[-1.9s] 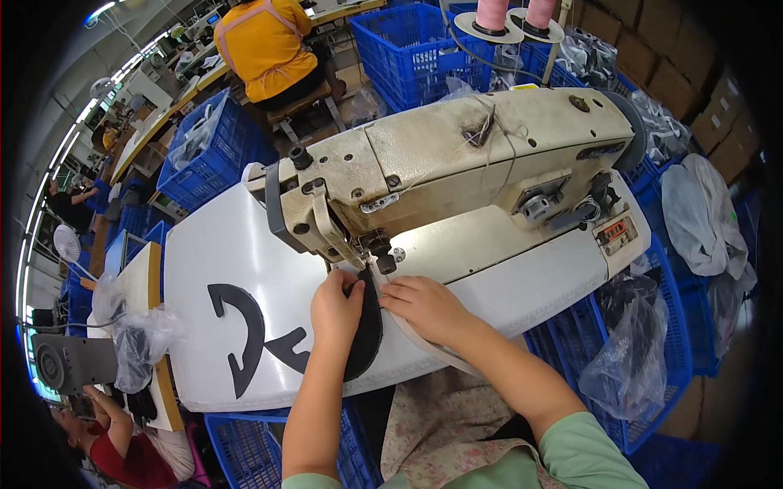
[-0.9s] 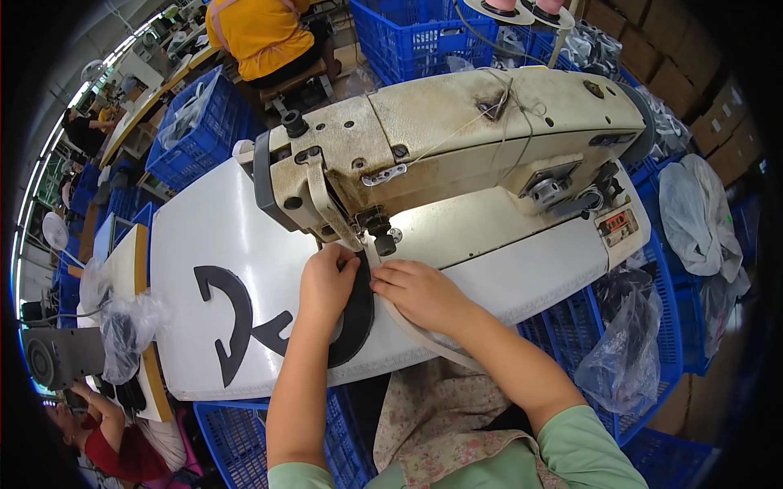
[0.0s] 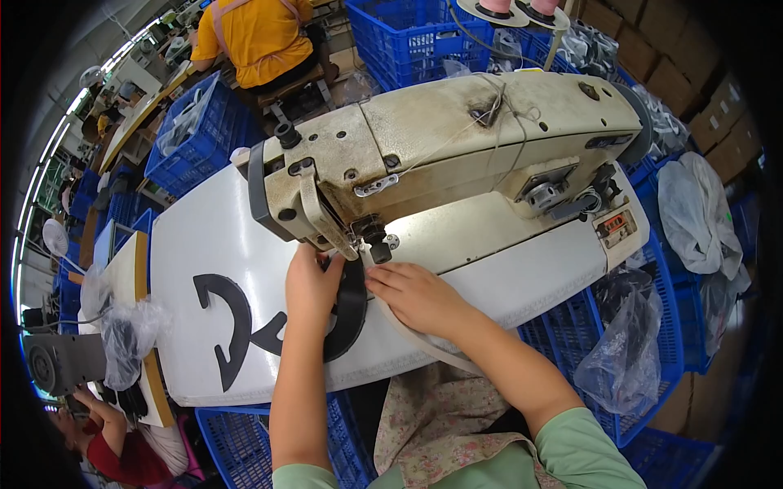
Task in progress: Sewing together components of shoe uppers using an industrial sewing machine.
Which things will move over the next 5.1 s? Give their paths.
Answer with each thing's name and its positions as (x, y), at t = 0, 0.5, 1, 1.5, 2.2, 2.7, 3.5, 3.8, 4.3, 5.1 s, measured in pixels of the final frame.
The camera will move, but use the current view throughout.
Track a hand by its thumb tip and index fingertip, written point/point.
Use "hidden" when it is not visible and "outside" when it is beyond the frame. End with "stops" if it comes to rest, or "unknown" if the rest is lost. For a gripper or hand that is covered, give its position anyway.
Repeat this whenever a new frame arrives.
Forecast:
black curved shoe piece: (350, 315) (356, 304) (355, 307) (349, 295) (346, 287) (347, 279) (343, 291) (350, 289) (352, 285) (356, 270)
left hand: (344, 256)/(333, 256) (342, 325)/(328, 342) (347, 315)/(337, 334) (346, 295)/(336, 313) (343, 289)/(327, 299) (344, 276)/(324, 284) (341, 274)/(325, 283) (346, 281)/(330, 288) (346, 260)/(332, 273) (345, 255)/(339, 253)
right hand: (390, 296)/(374, 281) (386, 307)/(377, 297) (387, 297)/(374, 287) (393, 306)/(380, 295) (389, 296)/(380, 285) (388, 293)/(377, 283) (391, 293)/(377, 281) (391, 297)/(379, 287) (385, 302)/(377, 290) (393, 311)/(380, 300)

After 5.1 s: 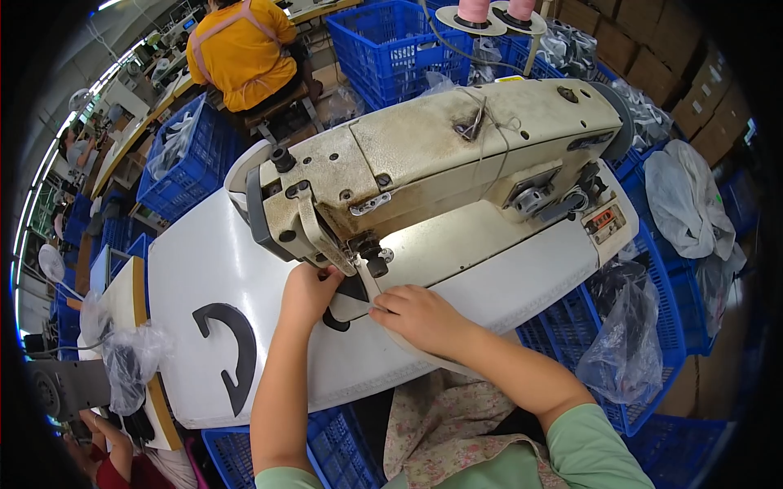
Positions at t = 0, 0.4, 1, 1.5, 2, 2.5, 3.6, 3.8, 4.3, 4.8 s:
black curved shoe piece: (351, 286) (336, 278) (239, 217) (233, 212) stops
black curved shoe piece: (246, 346) (246, 346) (246, 346) (246, 346) (251, 338) (340, 357) (363, 341) (362, 342) (362, 341) (357, 338)
beige binding tape: (418, 352) (415, 348) (416, 346) (411, 338) (413, 336) (412, 340) (417, 347) stops
left hand: (338, 272)/(332, 271) (333, 264)/(326, 258) (324, 245)/(321, 227) (317, 247)/(312, 236) (200, 313)/(198, 328) (333, 314)/(326, 312) (347, 294)/(348, 279) (345, 294)/(346, 279) (345, 292)/(348, 278) (341, 284)/(342, 272)
right hand: (390, 323)/(377, 313) (389, 316)/(373, 304) (390, 314)/(373, 305) (391, 310)/(376, 302) (394, 309)/(378, 301) (392, 310)/(377, 301) (387, 312)/(372, 302) (387, 312)/(372, 302) stops

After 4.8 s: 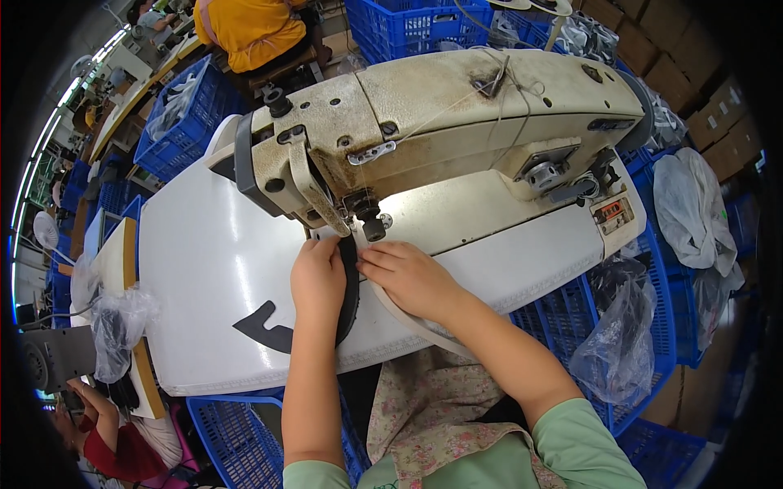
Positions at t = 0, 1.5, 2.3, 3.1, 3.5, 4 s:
black curved shoe piece: (347, 308) (327, 300) (345, 302) (346, 277) (340, 272) (340, 258)
beige binding tape: (409, 324) (350, 240) (405, 323) stops
left hand: (334, 249)/(336, 237) (310, 287)/(284, 264) (335, 307)/(323, 324) (335, 274)/(323, 292) (329, 275)/(314, 287) (329, 253)/(318, 269)
right hand: (379, 278)/(363, 265) (364, 290)/(357, 278) (378, 280)/(360, 271) (380, 278)/(367, 265) (380, 276)/(368, 264) (379, 285)/(364, 272)

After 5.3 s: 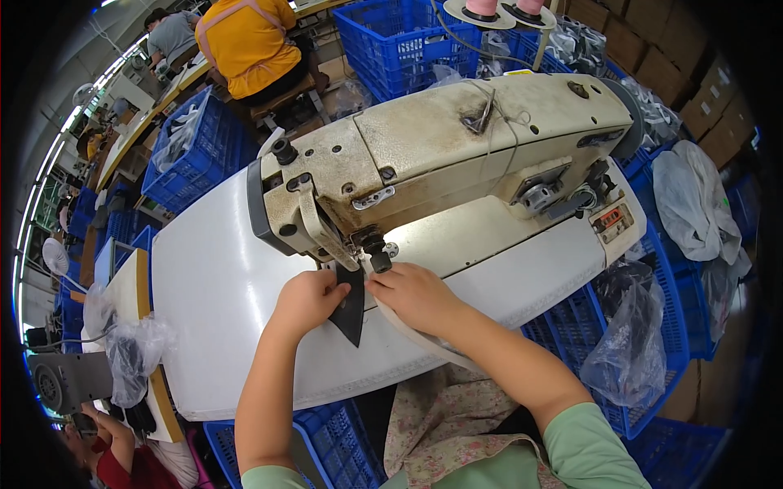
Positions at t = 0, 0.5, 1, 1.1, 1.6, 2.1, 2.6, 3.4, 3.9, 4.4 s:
black curved shoe piece: (349, 306) (356, 295) (355, 283) (355, 280) (339, 273) hidden hidden hidden hidden hidden
beige binding tape: (410, 335) (421, 352) (412, 335) (412, 335) (417, 347) (419, 346) (434, 348) hidden hidden hidden
clear plastic bag: (625, 348) (625, 348) (625, 348) (625, 348) (625, 348) (625, 348) (625, 348) (635, 337) (659, 350) (665, 353)
left hand: (347, 290)/(327, 298) (344, 270)/(334, 282) (347, 277)/(340, 280) (347, 272)/(341, 276) (336, 253)/(327, 251) (328, 239)/(323, 221) (331, 240)/(320, 222) (534, 361)/(547, 330) (633, 331)/(630, 321) (651, 323)/(645, 317)
right hand: (385, 297)/(374, 285) (394, 322)/(384, 312) (386, 301)/(373, 289) (387, 303)/(373, 292) (399, 320)/(384, 309) (400, 318)/(387, 307) (403, 315)/(395, 306) (611, 386)/(619, 374) (671, 323)/(678, 307) (638, 333)/(634, 331)

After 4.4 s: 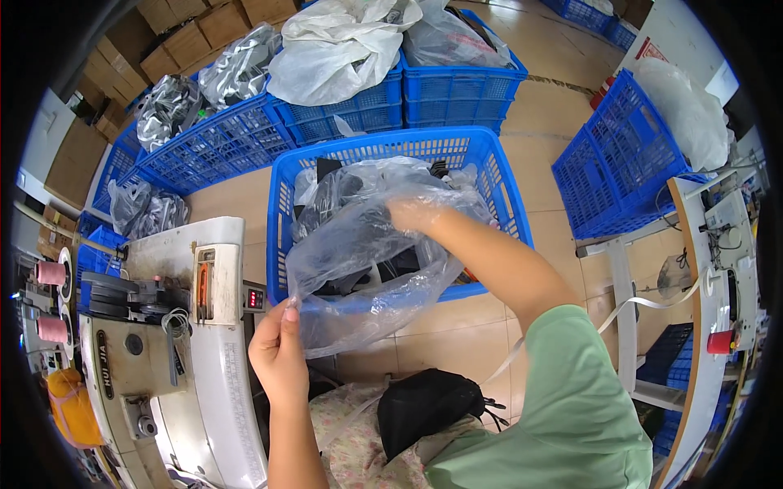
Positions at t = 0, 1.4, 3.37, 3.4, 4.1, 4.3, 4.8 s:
clear plastic bag: (373, 263) (309, 247) (361, 271) stops
stack of curved shoe pieces: hidden (402, 223) outside outside outside outside outside
thin white elastic band: hidden (372, 239) hidden hidden outside outside outside
left hand: (291, 311)/(293, 302) (284, 298)/(289, 286) outside outside outside outside outside
right hand: (393, 223)/(391, 225) (396, 256)/(367, 227) outside outside outside outside outside

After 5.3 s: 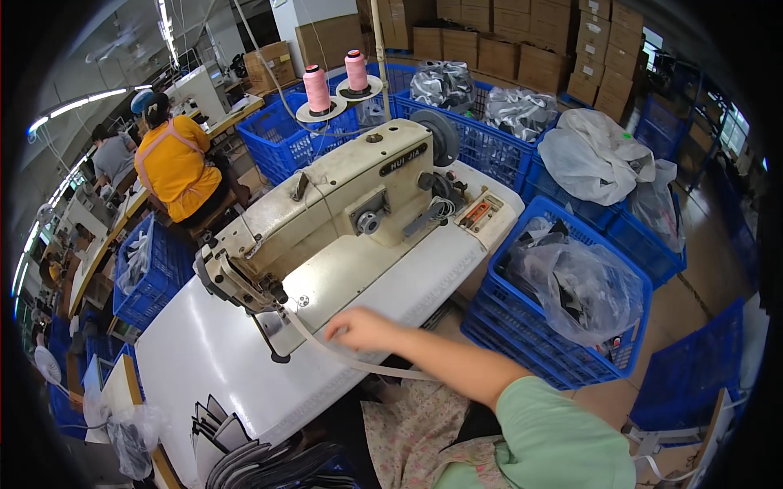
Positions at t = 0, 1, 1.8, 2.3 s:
stack of curved shoe pieces: (245, 462) (256, 435) (230, 427) (270, 427)
thin white elastic band: (333, 339) (441, 213) stops
left hand: outside/(243, 485) (271, 487)/(237, 461) (264, 468)/(215, 457) (307, 458)/(249, 461)
right hand: (338, 339)/(328, 337) (445, 210)/(442, 203) (342, 488)/(311, 470) (285, 465)/(268, 437)

